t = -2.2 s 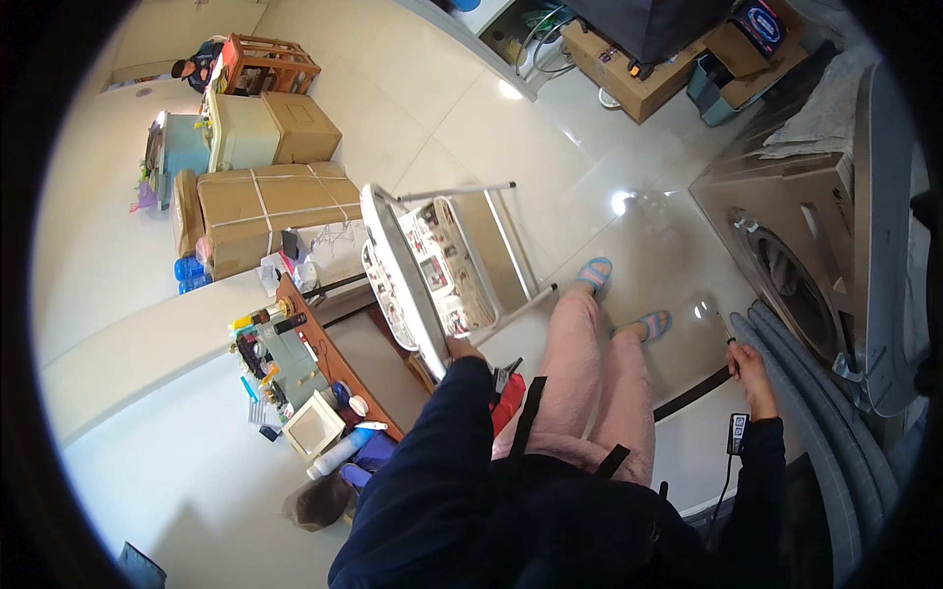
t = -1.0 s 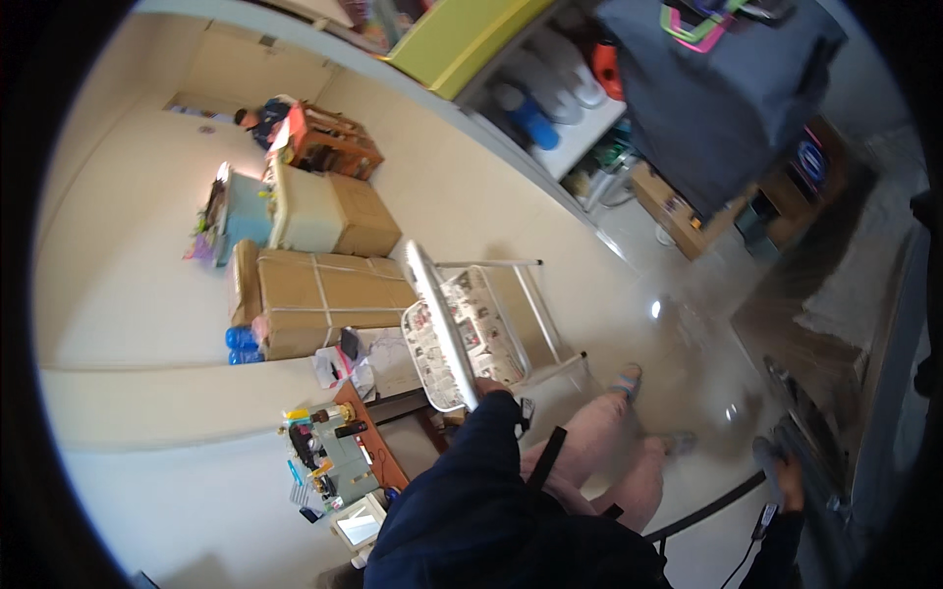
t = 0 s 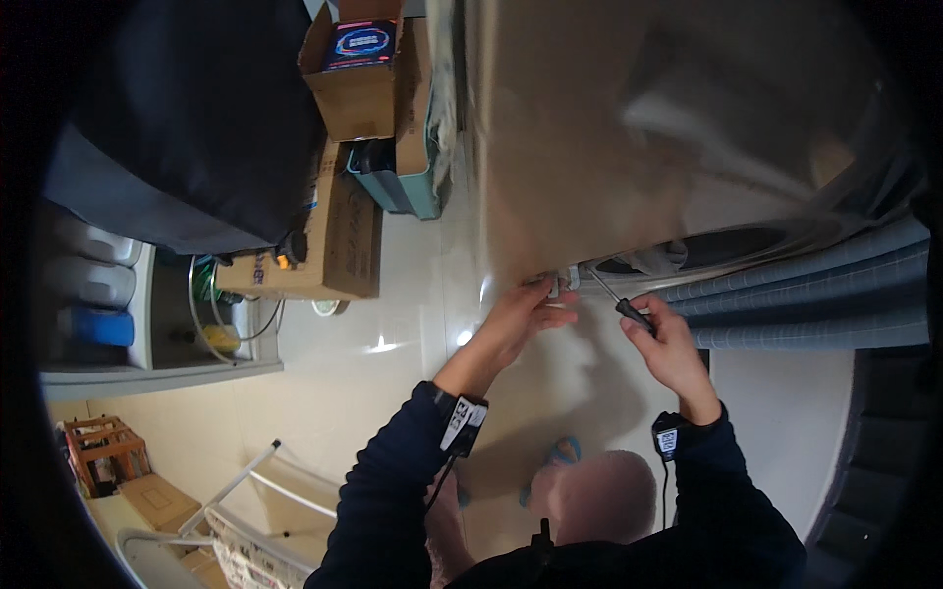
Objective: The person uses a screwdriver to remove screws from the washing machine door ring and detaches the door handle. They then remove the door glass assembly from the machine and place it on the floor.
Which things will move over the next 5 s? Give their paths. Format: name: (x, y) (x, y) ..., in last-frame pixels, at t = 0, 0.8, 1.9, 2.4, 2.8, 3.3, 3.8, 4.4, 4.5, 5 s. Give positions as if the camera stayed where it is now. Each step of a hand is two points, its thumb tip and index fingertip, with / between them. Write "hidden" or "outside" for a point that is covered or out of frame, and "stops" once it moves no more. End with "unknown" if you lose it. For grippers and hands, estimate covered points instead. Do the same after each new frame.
black-handled screwdriver: (625, 306) (605, 318) (598, 307) (598, 311) (598, 298) (609, 298) (635, 280) (622, 297) (625, 297) (612, 297)
left hand: (550, 282)/(562, 287) (568, 285)/(603, 306) (591, 280)/(623, 272) (600, 279)/(629, 277) (608, 262)/(632, 271) (613, 257)/(637, 272) (627, 257)/(651, 270) (621, 257)/(643, 267) (620, 256)/(646, 266) (619, 262)/(641, 274)
right hand: (627, 324)/(632, 316) (621, 321)/(593, 326) (617, 309)/(587, 324) (616, 306)/(587, 331) (610, 293)/(591, 323) (617, 297)/(603, 328) (632, 306)/(657, 301) (641, 309)/(614, 326) (645, 302)/(616, 326) (612, 315)/(592, 329)

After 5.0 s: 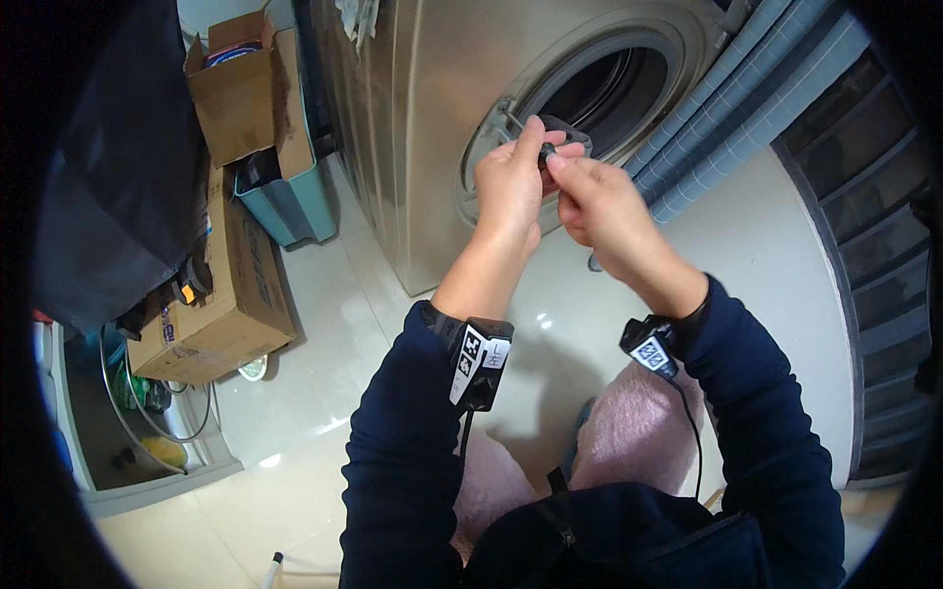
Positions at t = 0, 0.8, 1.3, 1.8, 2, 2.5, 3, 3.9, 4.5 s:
black-handled screwdriver: (547, 152) (541, 153) (544, 154) (547, 148) (537, 150) (541, 155) (544, 156) (541, 170) (536, 174)
left hand: (537, 116)/(560, 133) (520, 113)/(556, 125) (518, 113)/(541, 121) (526, 111)/(549, 120) (524, 115)/(547, 124) (516, 114)/(546, 126) (526, 115)/(544, 132) (517, 138)/(539, 154) (516, 133)/(531, 147)
right hand: (557, 159)/(544, 188) (553, 159)/(552, 175) (565, 143)/(555, 173) (562, 141)/(552, 173) (547, 157)/(539, 167) (558, 155)/(553, 183) (543, 177)/(546, 195) (545, 174)/(536, 202) (551, 176)/(541, 202)

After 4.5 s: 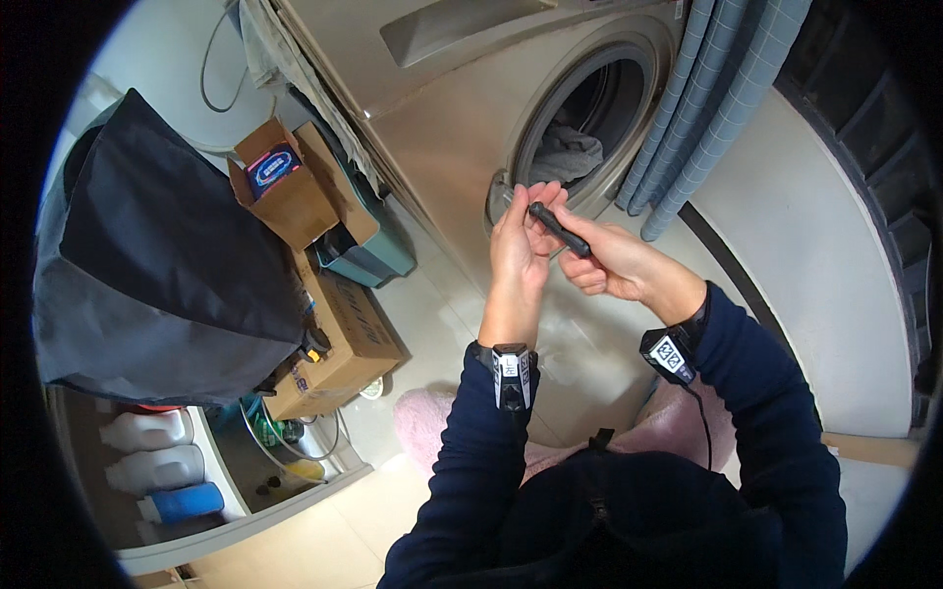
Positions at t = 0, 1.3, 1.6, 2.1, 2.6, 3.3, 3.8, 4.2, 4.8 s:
black-handled screwdriver: (542, 215) (546, 214) (543, 218) (542, 220) (545, 214) (543, 223) (546, 216) (580, 233) (596, 206)
left hand: (518, 185)/(537, 184) (515, 186)/(534, 186) (515, 188)/(535, 189) (517, 190)/(535, 190) (514, 187)/(533, 188) (513, 189)/(529, 189) (515, 190)/(533, 186) (492, 187)/(501, 186) (484, 186)/(498, 185)
right hand: (549, 221)/(549, 239) (553, 229)/(571, 226) (557, 230)/(560, 251) (553, 230)/(565, 243) (550, 232)/(566, 236) (546, 236)/(556, 247) (544, 233)/(559, 230) (584, 255)/(598, 250) (598, 218)/(605, 221)

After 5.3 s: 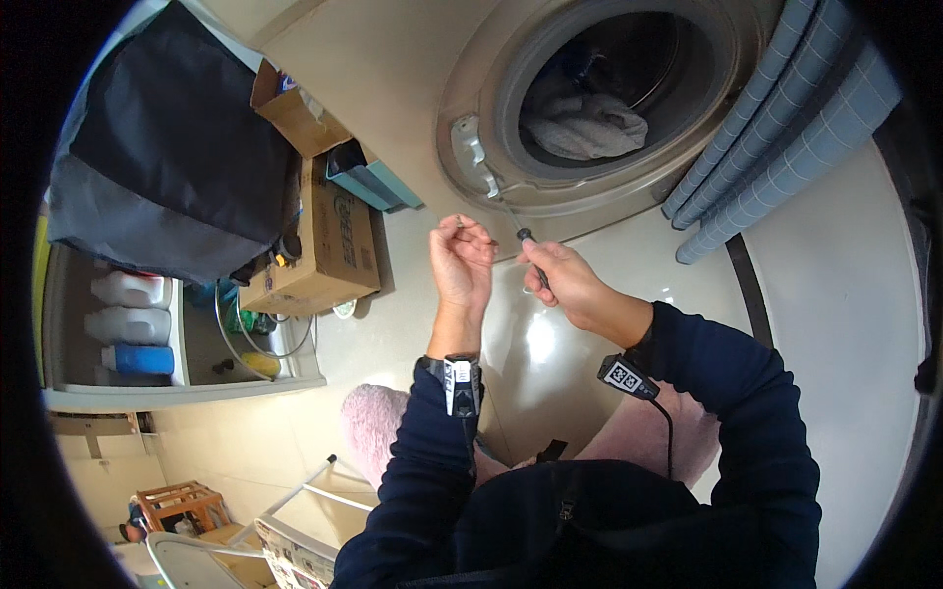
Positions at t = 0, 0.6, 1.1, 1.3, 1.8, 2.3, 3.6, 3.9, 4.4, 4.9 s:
black-handled screwdriver: (528, 240) (530, 225) (543, 226) (542, 226) (537, 224) (539, 216) (542, 219) stops
left hand: (447, 219)/(463, 221) (512, 196)/(538, 201) (527, 196)/(551, 206) (526, 196)/(550, 207) (522, 193)/(544, 201) (524, 192)/(545, 200) (528, 186)/(541, 194) (531, 188)/(547, 197) (529, 185)/(549, 197) (536, 190)/(556, 204)
right hand: (527, 242)/(520, 263) (537, 226)/(530, 245) (552, 228)/(545, 251) (551, 230)/(546, 254) (546, 223)/(543, 251) (536, 220)/(533, 243) (537, 230)/(539, 239) (540, 231)/(550, 242) (542, 229)/(542, 250) (540, 227)/(559, 240)

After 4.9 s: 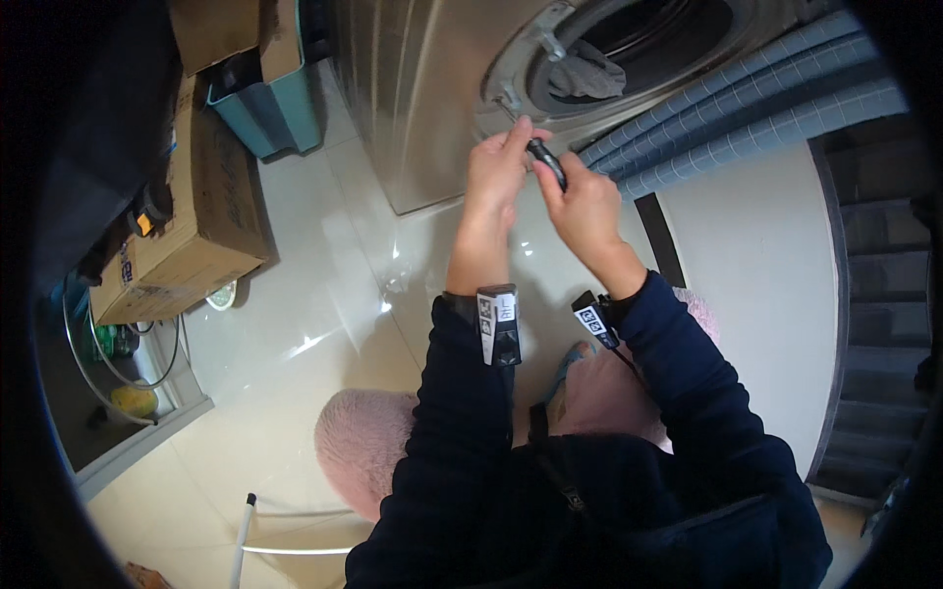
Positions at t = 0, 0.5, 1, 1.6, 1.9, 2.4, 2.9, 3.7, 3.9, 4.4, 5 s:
right hand: (544, 159)/(550, 176) (552, 158)/(553, 175) (552, 152)/(532, 173) (522, 170)/(537, 174) (550, 157)/(535, 185) (548, 162)/(536, 187) (543, 160)/(529, 192) (550, 158)/(529, 176) (535, 162)/(532, 172) (544, 163)/(535, 178) (549, 165)/(547, 173)

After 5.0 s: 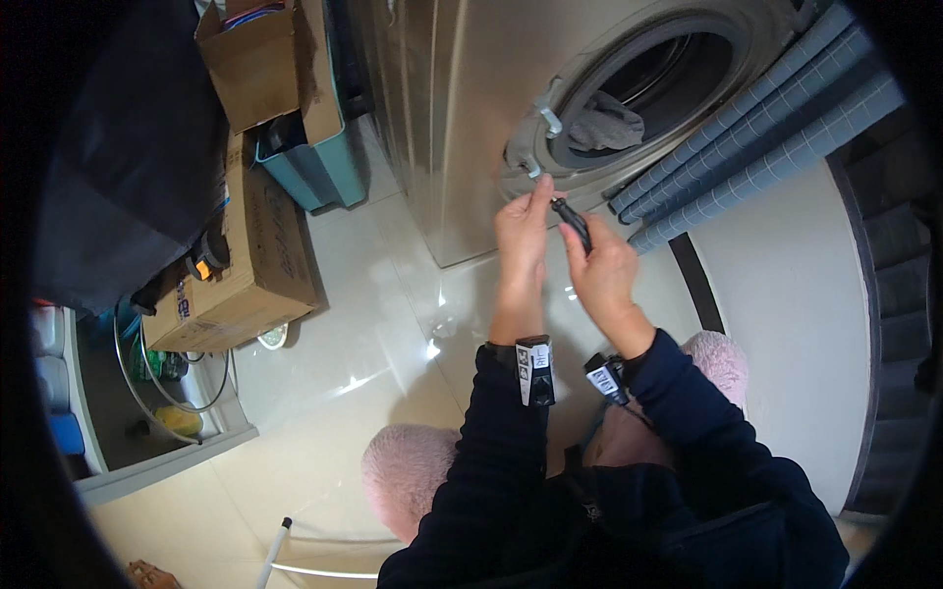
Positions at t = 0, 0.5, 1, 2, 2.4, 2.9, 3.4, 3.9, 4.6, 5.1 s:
black-handled screwdriver: (563, 211) (561, 213) (562, 210) (564, 213) (545, 213) (592, 229) (615, 193) (582, 248) (596, 240) (589, 249)
silver metal door hinge bracket: (533, 134) (533, 134) (533, 134) (531, 175) (516, 205) (514, 206) (572, 237) (572, 258) (605, 233) (616, 234)
left hand: (544, 177)/(560, 197) (544, 177)/(557, 196) (542, 179)/(554, 195) (526, 181)/(538, 189) (508, 169)/(513, 190) (488, 182)/(508, 201) (541, 210)/(562, 240) (537, 251)/(545, 273) (548, 228)/(581, 232) (543, 228)/(576, 234)
right hand: (573, 221)/(574, 228) (558, 226)/(573, 213) (565, 222)/(575, 231) (556, 224)/(567, 227) (556, 222)/(543, 236) (580, 227)/(582, 234) (603, 224)/(591, 205) (574, 270)/(578, 261) (599, 252)/(607, 236) (589, 264)/(595, 244)

